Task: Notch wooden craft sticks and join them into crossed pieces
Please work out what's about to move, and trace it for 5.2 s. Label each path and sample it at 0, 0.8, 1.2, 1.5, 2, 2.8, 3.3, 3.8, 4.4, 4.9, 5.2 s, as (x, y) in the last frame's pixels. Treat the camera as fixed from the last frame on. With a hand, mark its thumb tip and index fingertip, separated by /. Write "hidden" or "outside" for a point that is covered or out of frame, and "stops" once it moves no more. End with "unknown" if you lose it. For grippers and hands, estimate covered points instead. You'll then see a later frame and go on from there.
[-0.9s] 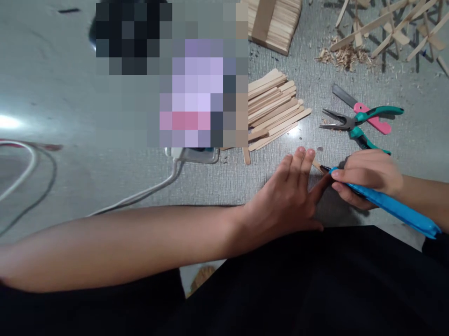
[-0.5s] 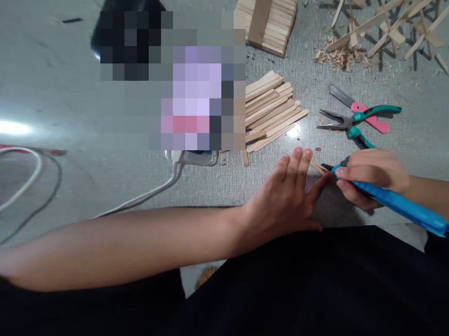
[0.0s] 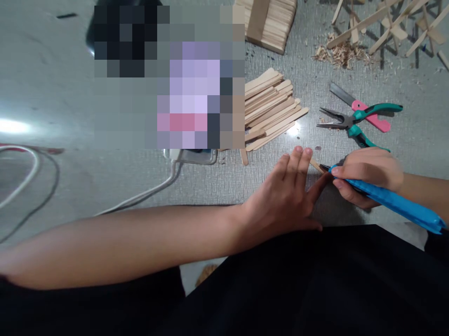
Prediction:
left hand: (317, 221)/(326, 169) (318, 222)/(326, 168) (316, 220)/(326, 168) (316, 222)/(331, 168) (316, 222)/(332, 167) (316, 221)/(328, 169) (317, 223)/(333, 169) (321, 222)/(325, 178) (326, 222)/(320, 178) stops
right hand: (334, 181)/(332, 183) (332, 178)/(332, 185) (332, 183)/(333, 185) (338, 184)/(341, 183) (333, 180)/(338, 185) unknown

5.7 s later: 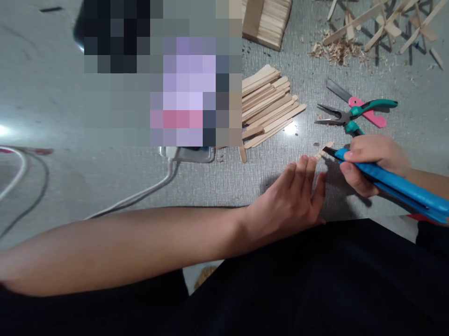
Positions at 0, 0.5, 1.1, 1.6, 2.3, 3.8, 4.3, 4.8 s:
blue utility knife: (389, 183) (377, 185) (376, 185) (388, 186) (377, 191) (380, 189) (385, 193) (375, 197)
right hand: (332, 170)/(335, 172) (329, 170)/(332, 174) (328, 170)/(336, 179) (333, 170)/(339, 169) (330, 172)/(336, 178) (330, 172)/(329, 175) (333, 175)/(336, 178) (328, 174)/(339, 184)

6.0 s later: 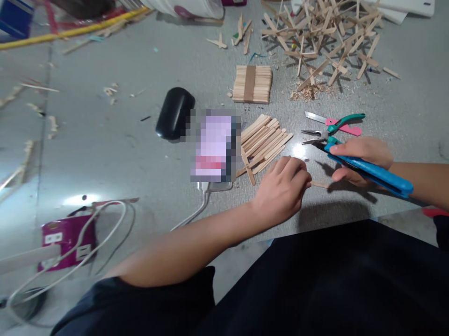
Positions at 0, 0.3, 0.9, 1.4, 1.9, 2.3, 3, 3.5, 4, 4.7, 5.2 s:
blue utility knife: (365, 167) (368, 160) (367, 182) (337, 195) (334, 171) (334, 173) (324, 174) (322, 175) (323, 175) stops
wooden craft stick: (311, 183) (315, 189) (301, 161) (298, 164) (293, 156) (300, 163) (302, 169) (301, 170) (303, 171) stops
left hand: (307, 180)/(306, 181) (306, 182)/(309, 188) (302, 161)/(303, 162) (304, 173)/(298, 183) (299, 161)/(298, 171) (307, 169)/(303, 176) (311, 177)/(299, 185) (309, 177)/(301, 187) (315, 179)/(301, 189) (317, 176)/(305, 189) (316, 180)/(308, 190)
right hand: (328, 179)/(325, 156) (329, 171)/(331, 139) (334, 199)/(324, 179) (329, 193)/(312, 202) (331, 198)/(330, 170) (329, 181)/(314, 166) (327, 175)/(306, 162) (326, 176)/(304, 158) (327, 175)/(305, 161) (326, 175)/(305, 162) (329, 178)/(308, 165)

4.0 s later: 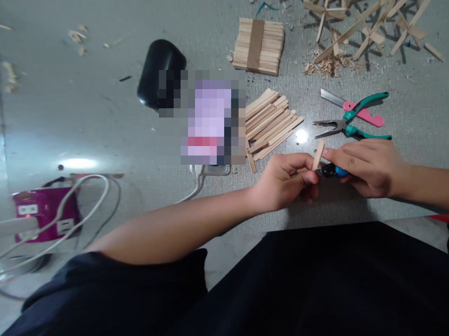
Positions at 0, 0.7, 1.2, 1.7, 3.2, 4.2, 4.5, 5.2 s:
blue utility knife: (335, 171) (335, 171) (339, 173) (334, 165) (340, 153) (340, 158) (342, 155) (338, 164)
wooden craft stick: (315, 165) (316, 166) (318, 168) (316, 157) stops
left hand: (332, 178)/(310, 184) (337, 175)/(314, 185) (336, 181)/(317, 186) (337, 174)/(313, 174) (328, 167)/(315, 170) (328, 165)/(313, 169) (328, 168)/(315, 170) (329, 170)/(312, 172)
right hand: (339, 171)/(318, 153) (338, 171)/(317, 154) (342, 175)/(319, 158) (339, 168)/(319, 151) (338, 163)/(325, 138) (340, 168)/(328, 141) (340, 167)/(327, 140) (338, 173)/(321, 150)

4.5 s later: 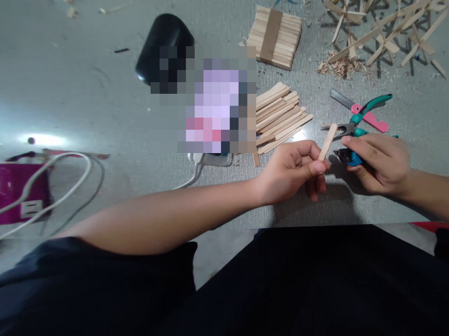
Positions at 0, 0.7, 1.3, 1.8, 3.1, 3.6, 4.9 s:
blue utility knife: (350, 157) (344, 165) (346, 163) (350, 163) (344, 169) (344, 166) (354, 160)
wooden craft stick: (323, 152) (325, 154) (326, 154) (326, 154) (328, 161) (329, 155) (320, 142)
left hand: (341, 167)/(322, 169) (342, 169)/(318, 171) (335, 167)/(320, 174) (336, 166)/(319, 175) (348, 177)/(320, 182) (345, 173)/(320, 179) (341, 158)/(318, 163)
right hand: (346, 169)/(337, 141) (343, 174)/(329, 150) (342, 174)/(330, 147) (346, 173)/(335, 144) (343, 178)/(332, 151) (342, 175)/(327, 149) (359, 162)/(334, 168)

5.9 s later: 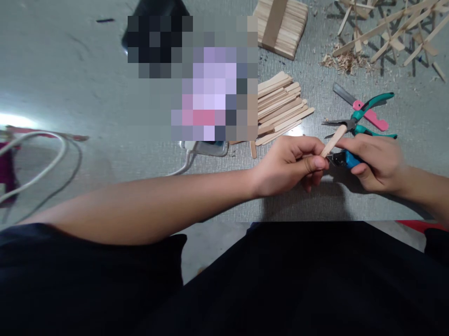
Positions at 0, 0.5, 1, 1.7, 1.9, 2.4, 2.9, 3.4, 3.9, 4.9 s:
blue utility knife: (348, 160) (347, 167) (346, 162) (343, 153) (351, 147) (347, 149) (352, 140) (357, 131) (350, 149) (344, 154)
wooden craft stick: (328, 148) (330, 160) (329, 152) (325, 139) (324, 138) (324, 138) (322, 136) (320, 132) (319, 132) (322, 142)
left hand: (350, 164)/(320, 170) (356, 178)/(315, 182) (327, 167)/(318, 176) (351, 156)/(316, 161) (351, 155)/(320, 160) (347, 155)/(320, 160) (345, 152)/(320, 157) (342, 145)/(317, 154) (340, 146)/(315, 155) (335, 158)/(312, 165)
right hand: (349, 173)/(327, 146) (351, 179)/(323, 153) (347, 175)/(325, 142) (342, 169)/(335, 130) (350, 165)/(341, 124) (346, 164)/(331, 132) unknown

